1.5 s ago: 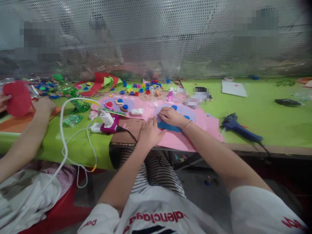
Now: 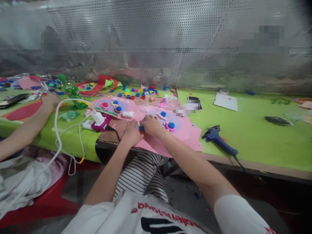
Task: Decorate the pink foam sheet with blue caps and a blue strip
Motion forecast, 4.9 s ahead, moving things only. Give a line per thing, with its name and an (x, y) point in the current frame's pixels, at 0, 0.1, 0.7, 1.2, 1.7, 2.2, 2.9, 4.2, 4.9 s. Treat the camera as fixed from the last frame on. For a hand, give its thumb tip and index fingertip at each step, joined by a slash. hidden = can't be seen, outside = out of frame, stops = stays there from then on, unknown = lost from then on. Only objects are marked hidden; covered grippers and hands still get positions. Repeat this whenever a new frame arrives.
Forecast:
crumpled white tissue: (127, 114) (127, 114) (127, 114) (127, 114) (128, 121) (134, 169) (136, 183) (130, 182) (133, 178)
left hand: (141, 134)/(137, 121) (141, 134)/(137, 122) (143, 134)/(137, 125) (144, 138)/(139, 127) (129, 134)/(122, 120) (135, 178)/(139, 161) (137, 186)/(136, 184) (132, 188)/(131, 184) (131, 182)/(133, 180)
right hand: (144, 126)/(142, 125) (144, 126)/(141, 125) (145, 125)/(143, 125) (135, 118)/(134, 113) (128, 124)/(128, 117) (138, 171)/(139, 166) (138, 177)/(141, 184) (132, 180)/(137, 190) (140, 172)/(142, 182)

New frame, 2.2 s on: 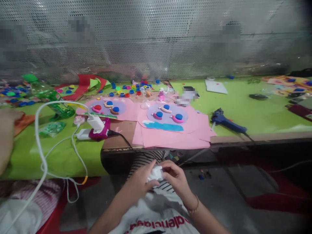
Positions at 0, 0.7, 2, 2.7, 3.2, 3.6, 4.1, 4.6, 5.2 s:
crumpled white tissue: (156, 174) (162, 188) (154, 189) (156, 184) (132, 144) (131, 123) (131, 123) (127, 125) (127, 125)
left hand: (158, 183)/(156, 162) (163, 191)/(159, 189) (157, 195)/(154, 191) (154, 188)/(155, 186) (133, 147)/(132, 136) (134, 127)/(129, 118) (135, 128)/(129, 119) (154, 135)/(152, 123) (157, 134)/(153, 124)
right hand: (164, 175)/(160, 169) (165, 181)/(168, 188) (159, 187)/(165, 196) (164, 175)/(168, 185) (171, 150)/(167, 152) (154, 117)/(152, 119) (155, 121)/(153, 124) (159, 122)/(152, 123) (158, 125)/(156, 125)

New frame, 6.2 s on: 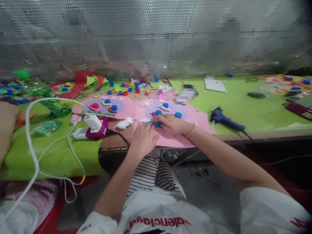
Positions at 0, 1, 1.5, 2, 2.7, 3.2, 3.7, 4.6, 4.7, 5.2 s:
crumpled white tissue: (125, 123) (125, 123) (125, 123) (125, 123) (145, 125) (146, 132) (151, 169) (152, 178) (152, 179) (155, 179)
left hand: (158, 134)/(154, 125) (158, 134)/(154, 125) (158, 134)/(155, 125) (146, 127)/(147, 118) (138, 128)/(143, 122) (142, 133)/(145, 127) (151, 171)/(150, 171) (152, 186)/(149, 185) (154, 187)/(148, 185) (157, 185)/(153, 185)
right hand: (162, 124)/(152, 119) (160, 122)/(151, 113) (158, 124)/(150, 116) (157, 122)/(151, 113) (154, 124)/(146, 124) (151, 133)/(144, 130) (155, 171)/(155, 174) (154, 178)/(154, 187) (155, 179)/(158, 189) (157, 179)/(158, 187)

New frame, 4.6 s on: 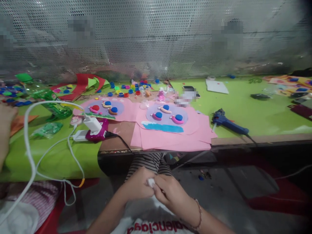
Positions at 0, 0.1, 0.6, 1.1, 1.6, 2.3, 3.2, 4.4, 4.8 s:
crumpled white tissue: (151, 183) (151, 183) (154, 183) (154, 188) (158, 195) (156, 190) (119, 118) (122, 123) (122, 123)
left hand: (152, 190)/(148, 189) (153, 191)/(148, 189) (156, 189)/(152, 190) (156, 195)/(154, 198) (160, 202)/(154, 202) (160, 199)/(155, 200) (127, 129)/(115, 117) (160, 134)/(157, 124) (159, 134)/(154, 123)
right hand: (153, 183)/(153, 191) (154, 184)/(157, 194) (156, 184)/(157, 192) (153, 188)/(155, 196) (163, 195)/(164, 202) (156, 194)/(157, 197) (189, 162)/(186, 171) (158, 121)/(154, 122) (161, 126)/(155, 128)

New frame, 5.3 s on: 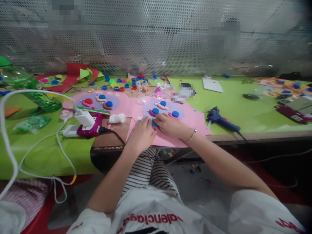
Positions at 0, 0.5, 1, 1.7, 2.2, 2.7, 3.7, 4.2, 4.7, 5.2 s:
right hand: (156, 126)/(153, 123) (161, 123)/(151, 119) (160, 127)/(154, 122) (162, 129)/(159, 123) (169, 130)/(163, 122) (161, 127)/(154, 118) (166, 131)/(159, 123) (171, 131)/(165, 123) (162, 130)/(158, 120) (164, 132)/(159, 124)

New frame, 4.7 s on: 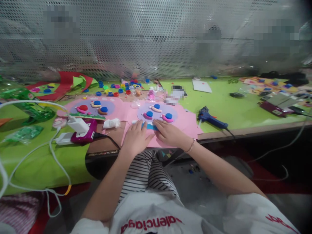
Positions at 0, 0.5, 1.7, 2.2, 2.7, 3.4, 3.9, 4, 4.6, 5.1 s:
left hand: (152, 135)/(146, 123) (153, 135)/(147, 123) (152, 135)/(146, 123) (152, 135)/(146, 123) (152, 135)/(146, 123) (152, 134)/(146, 123) (152, 135)/(145, 122) (152, 136)/(145, 122) (154, 142)/(150, 130) (153, 142)/(150, 130)
right hand: (157, 132)/(152, 123) (159, 134)/(154, 126) (162, 134)/(158, 122) (160, 136)/(156, 126) (165, 138)/(162, 127) (175, 139)/(170, 128) (158, 136)/(151, 126) (156, 136)/(151, 126) (154, 135)/(148, 126) (156, 131)/(149, 124)

